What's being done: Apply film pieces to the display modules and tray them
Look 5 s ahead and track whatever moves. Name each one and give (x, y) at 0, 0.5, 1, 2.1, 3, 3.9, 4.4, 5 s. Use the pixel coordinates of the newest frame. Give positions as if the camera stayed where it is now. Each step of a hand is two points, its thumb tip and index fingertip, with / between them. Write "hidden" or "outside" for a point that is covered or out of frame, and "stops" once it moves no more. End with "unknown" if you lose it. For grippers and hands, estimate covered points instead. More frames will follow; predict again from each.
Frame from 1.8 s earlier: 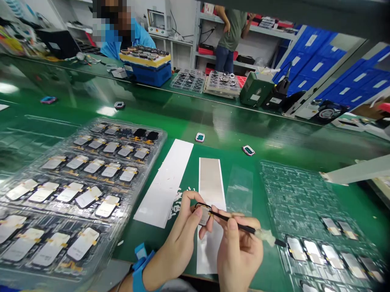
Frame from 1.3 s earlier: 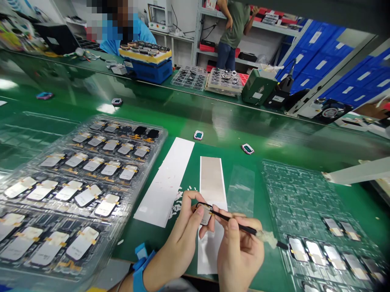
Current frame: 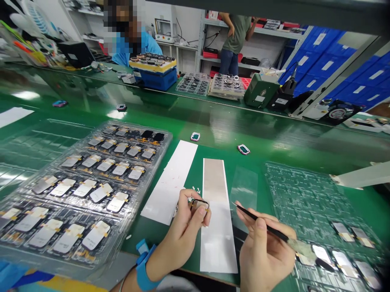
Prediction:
black tweezers with taped handle: (282, 237) (265, 233) hidden (223, 262) (214, 204) (222, 203) (220, 210) (216, 209)
small display module with flex cable: (200, 208) (130, 149) (131, 133) stops
small display module with flex cable: (147, 135) (147, 135) (147, 135) (178, 225) (184, 204) (191, 210) (193, 211) (191, 208)
left hand: (200, 202)/(200, 205) (131, 150)/(130, 151) (137, 129)/(133, 126) (184, 225)/(187, 228) (189, 201)/(189, 209) (194, 207)/(195, 213) (194, 206)/(196, 210) (198, 206)/(190, 202)
right hand: (258, 220)/(265, 223) (251, 219)/(257, 222) unknown

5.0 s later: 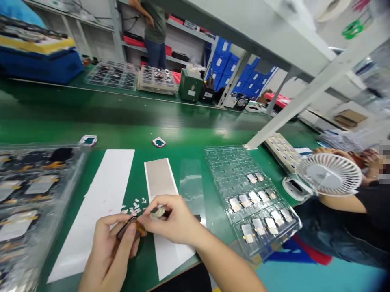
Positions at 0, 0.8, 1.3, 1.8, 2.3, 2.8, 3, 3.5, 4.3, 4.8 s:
black tweezers with taped handle: (158, 213) (163, 213) (160, 217) (163, 215) (161, 214) (160, 214) (160, 211) (183, 181) (189, 188) (187, 202)
small display module with flex cable: (130, 227) (140, 228) (136, 229) (137, 228) (136, 229) (134, 231) (135, 230) (138, 225) (149, 228) (140, 230)
left hand: (136, 221)/(129, 220) (130, 221)/(137, 218) (131, 226)/(137, 226) (129, 225)/(138, 225) (137, 226)/(140, 222) (141, 224)/(138, 222) (141, 224)/(137, 223) (137, 223)/(139, 220) (154, 229)/(157, 221) (142, 231)/(146, 229)
right hand: (132, 227)/(147, 223) (141, 219)/(148, 224) (134, 226)/(145, 229) (135, 225)/(144, 229) (136, 224)/(146, 228) (137, 221)/(145, 226) (136, 220)/(145, 226) (173, 183)/(165, 197) (178, 190)/(178, 189) (179, 204)/(177, 202)

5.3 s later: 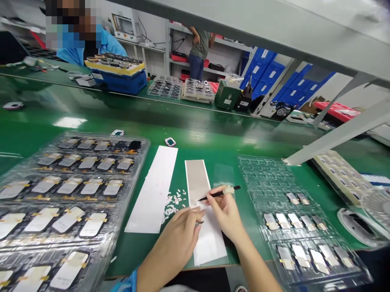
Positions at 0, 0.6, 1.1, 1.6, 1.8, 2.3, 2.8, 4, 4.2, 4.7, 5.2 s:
black tweezers with taped handle: (219, 193) (219, 193) (219, 194) (237, 207) (233, 209) (232, 209) (232, 209) (230, 214) (231, 215) (234, 217) (237, 218)
small display module with flex cable: (199, 221) (201, 223) (201, 222) (185, 208) (190, 209) (191, 209) (191, 210) (111, 143) (119, 146) stops
left hand: (197, 225)/(207, 218) (193, 225)/(206, 217) (195, 224)/(206, 219) (185, 201)/(186, 202) (185, 199)/(191, 202) (187, 201)/(192, 204) (188, 200)/(192, 205) (120, 140)/(116, 138) (119, 138)/(114, 133) (118, 159)/(112, 145) (6, 290)/outside
right hand: (208, 195)/(211, 194) (207, 195)/(209, 195) (209, 195)/(212, 195) (222, 203)/(225, 204) (218, 205)/(221, 208) (217, 205)/(222, 207) (217, 206)/(221, 208) (218, 210)/(225, 211) (217, 211)/(224, 211) (222, 211)/(228, 212) (220, 212)/(226, 213)

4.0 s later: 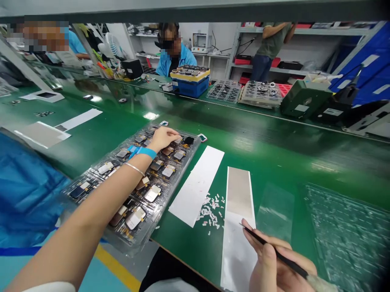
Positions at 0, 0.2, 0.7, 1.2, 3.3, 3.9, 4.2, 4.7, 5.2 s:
black tweezers with taped handle: (286, 261) (287, 263) (293, 269) (296, 272) (275, 260) (297, 271) (293, 264) (298, 265) (298, 264)
left hand: (180, 134)/(177, 133) (179, 132)/(177, 128) (176, 150)/(175, 137) (110, 210)/(108, 202) (107, 213)/(103, 215) (181, 147)/(179, 148) (193, 140)/(190, 135) (196, 138)/(193, 134) (197, 139)/(195, 135)
right hand: (265, 243)/(279, 253) (264, 244)/(277, 251) (272, 248)/(283, 256) (268, 248)/(279, 255) (252, 242)/(264, 244) (267, 248)/(278, 254) (268, 245)/(276, 249) (270, 243)/(277, 249) (270, 242)/(276, 246)

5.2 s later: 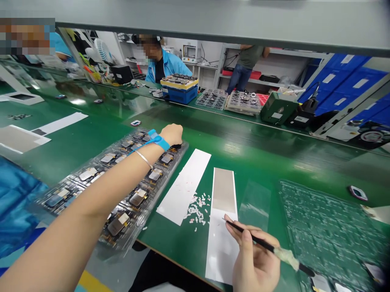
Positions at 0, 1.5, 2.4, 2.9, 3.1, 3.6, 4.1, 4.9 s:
black tweezers with taped handle: (267, 246) (226, 265) (219, 241) (216, 215) (226, 209) (232, 218) stops
small display module with flex cable: (177, 145) (200, 223) (199, 217) (185, 204) (196, 217) (199, 218) stops
left hand: (185, 143)/(183, 139) (207, 220)/(207, 227) (204, 215)/(205, 219) (189, 197)/(186, 200) (200, 211)/(196, 215) (201, 215)/(199, 220) (201, 212)/(199, 219) (203, 211)/(202, 216)
right hand: (246, 231)/(251, 234) (218, 227)/(211, 223) (218, 214)/(211, 213) (217, 212)/(207, 206) (208, 204)/(207, 209) (206, 214)/(206, 222) (205, 212)/(206, 222) (206, 212)/(206, 219)

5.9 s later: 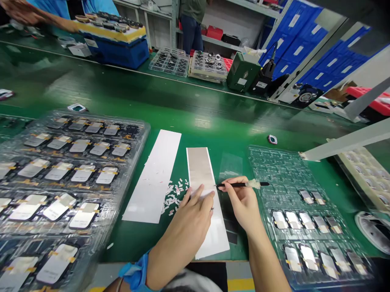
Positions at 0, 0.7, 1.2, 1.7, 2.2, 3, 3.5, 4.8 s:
black tweezers with taped handle: (243, 185) (255, 186) (252, 220) (252, 220) (287, 277) (236, 220) (253, 232) outside
small display module with flex cable: (211, 208) (208, 204) (202, 206) (203, 205) (185, 208) (173, 213) (174, 214) (179, 237)
small beige film piece: (211, 186) (220, 185) (205, 202) (206, 202) hidden hidden hidden hidden
white power bank with blue print: hidden hidden hidden hidden (277, 198) (243, 197) (240, 201) (250, 211)
left hand: (209, 210)/(218, 203) (209, 205)/(213, 206) (199, 195)/(203, 200) (198, 197)/(203, 200) (192, 196)/(185, 199) (186, 205)/(177, 204) (186, 204)/(178, 203) (182, 232)/(183, 233)
right hand: (226, 181)/(226, 184) (242, 182)/(245, 183) (233, 209)/(238, 213) (233, 209)/(238, 215) (263, 247)/(251, 245) (232, 218)/(252, 212) (241, 225)/(253, 213) (238, 252)/(227, 235)

